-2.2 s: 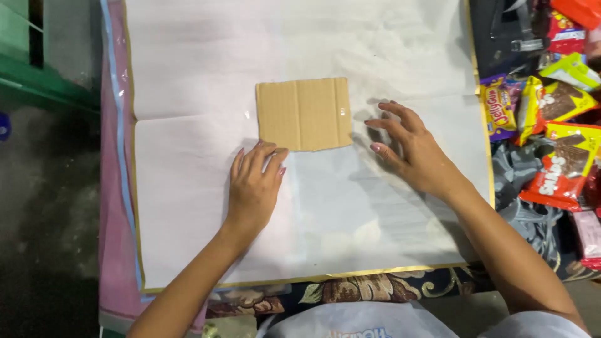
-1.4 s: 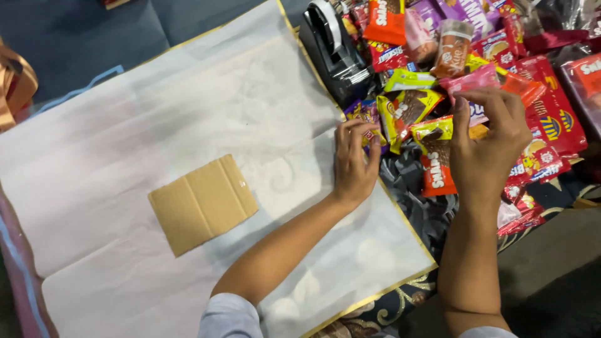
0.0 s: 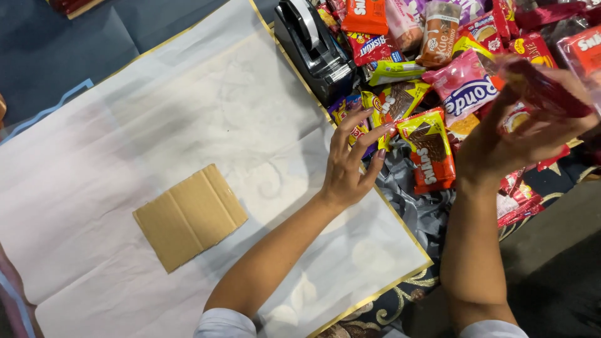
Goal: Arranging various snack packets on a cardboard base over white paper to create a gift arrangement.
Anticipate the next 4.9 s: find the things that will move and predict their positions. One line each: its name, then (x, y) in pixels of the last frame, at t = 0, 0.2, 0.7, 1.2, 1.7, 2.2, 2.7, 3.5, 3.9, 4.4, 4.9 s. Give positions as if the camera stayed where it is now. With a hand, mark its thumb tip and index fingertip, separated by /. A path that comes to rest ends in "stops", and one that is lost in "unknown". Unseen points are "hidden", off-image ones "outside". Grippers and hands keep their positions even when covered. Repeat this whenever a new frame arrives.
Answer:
red Ritz chocolate packet: (547, 87) (430, 85) (394, 110) (374, 99) (350, 97) (351, 97) (337, 112) (342, 107) (374, 114) (362, 112) (351, 109)
red Ritz chocolate packet: (535, 52) (535, 52) (544, 73) (538, 72) (571, 56) (424, 72) (391, 113) (388, 121) (382, 137) stops
left hand: (381, 149)/(388, 126) (380, 156)/(382, 133) (390, 157)/(396, 131) (375, 151)/(376, 122) (358, 143)/(346, 116) (356, 142)/(334, 108) (348, 143)/(320, 119) (354, 141)/(336, 108) (377, 144)/(372, 109) (370, 143)/(359, 109) (364, 142)/(351, 108)
right hand: (523, 78)/(566, 82) (434, 108)/(483, 103) (543, 80)/(576, 80) (538, 94)/(561, 99) (556, 80)/(594, 83) (419, 100)/(437, 81) (404, 115)/(409, 84) (418, 104)/(421, 79) (421, 89)/(420, 75) unknown

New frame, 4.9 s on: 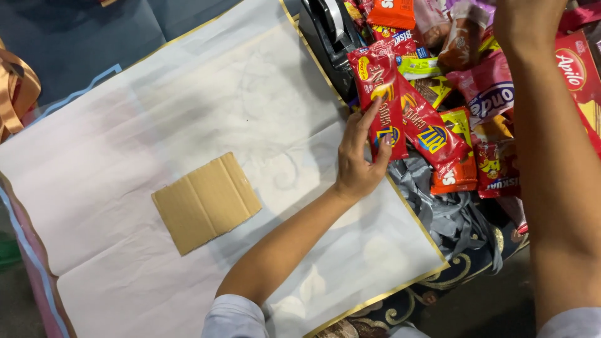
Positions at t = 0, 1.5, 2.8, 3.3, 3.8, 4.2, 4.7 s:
red Ritz chocolate packet: (378, 101) (307, 188) stops
dark red Marie Susu biscuit packet: hidden hidden (426, 41) (306, 104) (313, 104) (265, 120) (192, 201)
dark red Marie Susu biscuit packet: hidden hidden hidden hidden (420, 18) (334, 72) (239, 128)
left hand: (389, 137)/(378, 101) (358, 165)/(351, 127) (363, 156)/(344, 108) (307, 129)/(308, 119) (314, 128)/(316, 133) (265, 140)/(268, 133) (220, 224)/(198, 213)
right hand: outside (389, 72)/(390, 73) (463, 74)/(458, 33) (395, 52)/(394, 45) (403, 46)/(409, 47) (352, 73)/(335, 65) (265, 151)/(253, 129)

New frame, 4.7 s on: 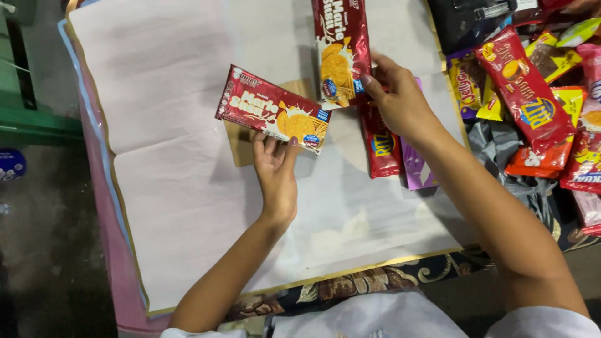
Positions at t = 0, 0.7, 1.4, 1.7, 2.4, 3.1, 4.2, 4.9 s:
purple Matmat box: (416, 150) (416, 150) (416, 150) (416, 150) (416, 150) (416, 150) (416, 150) (413, 123)
dark red Marie Susu biscuit packet: (273, 110) (270, 138) (286, 134) (276, 132) stops
left hand: (295, 140)/(274, 125) (299, 159)/(265, 143) (235, 142)/(215, 128) (236, 136)/(228, 124) (280, 145)/(254, 124) (289, 149)/(266, 126) (316, 167)/(323, 148) (343, 191)/(352, 161)
right hand: (362, 77)/(354, 50) (313, 124)/(338, 98) (336, 110)/(353, 110) (319, 119)/(332, 110) (315, 123)/(316, 113) (303, 130)/(299, 116) (359, 124)/(362, 100) (395, 134)/(411, 99)

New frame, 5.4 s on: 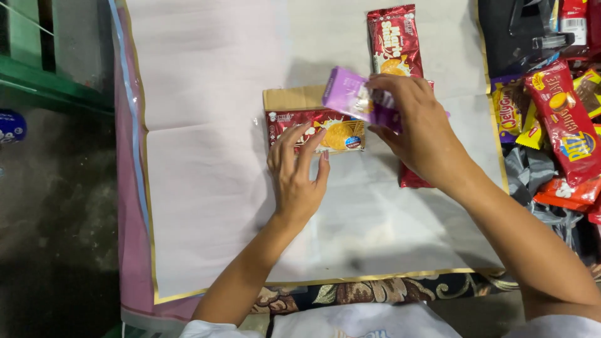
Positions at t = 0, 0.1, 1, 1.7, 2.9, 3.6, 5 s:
red Ritz chocolate packet: (415, 176) (415, 176) (415, 176) (415, 176) (415, 176) (423, 133) (327, 69)
purple Matmat box: (374, 102) (357, 93) (310, 96) (306, 96) (323, 92) stops
left hand: (319, 151)/(323, 133) (324, 151)/(326, 137) (324, 155)/(331, 137) (331, 159)/(328, 139) (352, 149)/(341, 115) (405, 173)/(415, 141) (271, 91)/(258, 76)
right hand: (372, 127)/(373, 89) (359, 117)/(346, 78) (310, 102)/(292, 89) (303, 105)/(289, 91) (355, 121)/(356, 89) (409, 157)/(433, 119) (390, 59)/(396, 36)

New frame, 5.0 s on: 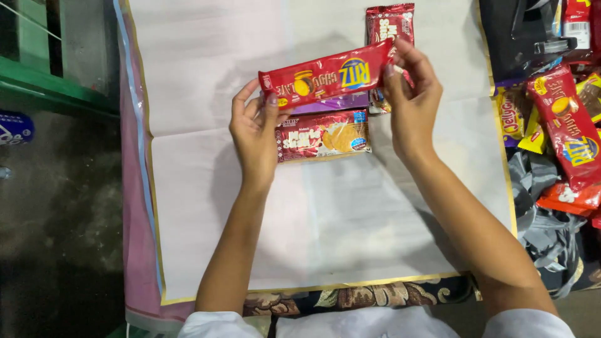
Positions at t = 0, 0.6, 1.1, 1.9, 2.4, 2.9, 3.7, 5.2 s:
red Ritz chocolate packet: (327, 78) (316, 97) stops
dark red Marie Susu biscuit packet: (391, 38) (391, 38) (391, 38) (391, 38) (391, 38) (384, 61) (389, 52) (318, 135)
left hand: (272, 98)/(260, 83) (261, 113)/(260, 102) (272, 114)/(263, 96) (274, 115)/(264, 96) (334, 165)/(329, 139) (313, 134)/(319, 125) (298, 125)/(299, 105) (272, 140)/(260, 158)
right hand: (389, 67)/(396, 44) (368, 94)/(362, 80) (368, 98)/(361, 80) (367, 97)/(358, 83) (347, 106)/(339, 92) (390, 84)/(397, 64) (404, 83)/(452, 72) (379, 83)/(398, 72)

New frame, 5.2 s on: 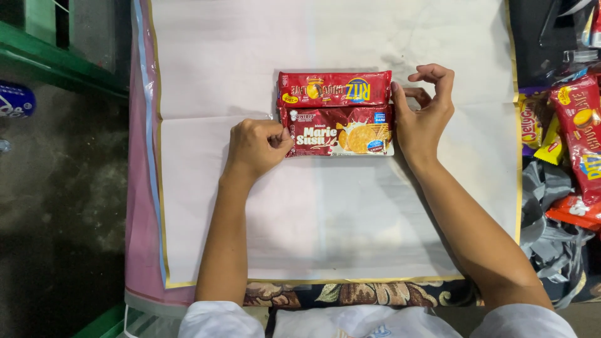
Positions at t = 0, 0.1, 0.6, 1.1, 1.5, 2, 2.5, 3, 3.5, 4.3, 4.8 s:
left hand: (286, 132)/(273, 149) (286, 129)/(273, 145) (341, 152)/(352, 134) (327, 149)/(340, 139) (336, 153)/(342, 135) (342, 152)/(340, 125) (343, 149)/(340, 136) (339, 152)/(338, 135) (334, 143)/(328, 121) (325, 140)/(318, 102) (458, 83)/(457, 76)
right hand: (400, 81)/(422, 71) (404, 80)/(422, 71) (362, 113)/(353, 95) (347, 127)/(345, 97) (344, 132)/(345, 98) (359, 88)/(347, 68) (323, 83)/(323, 82) (324, 85)/(325, 80) (326, 85)/(321, 82) (344, 165)/(339, 94) (503, 60)/(495, 52)

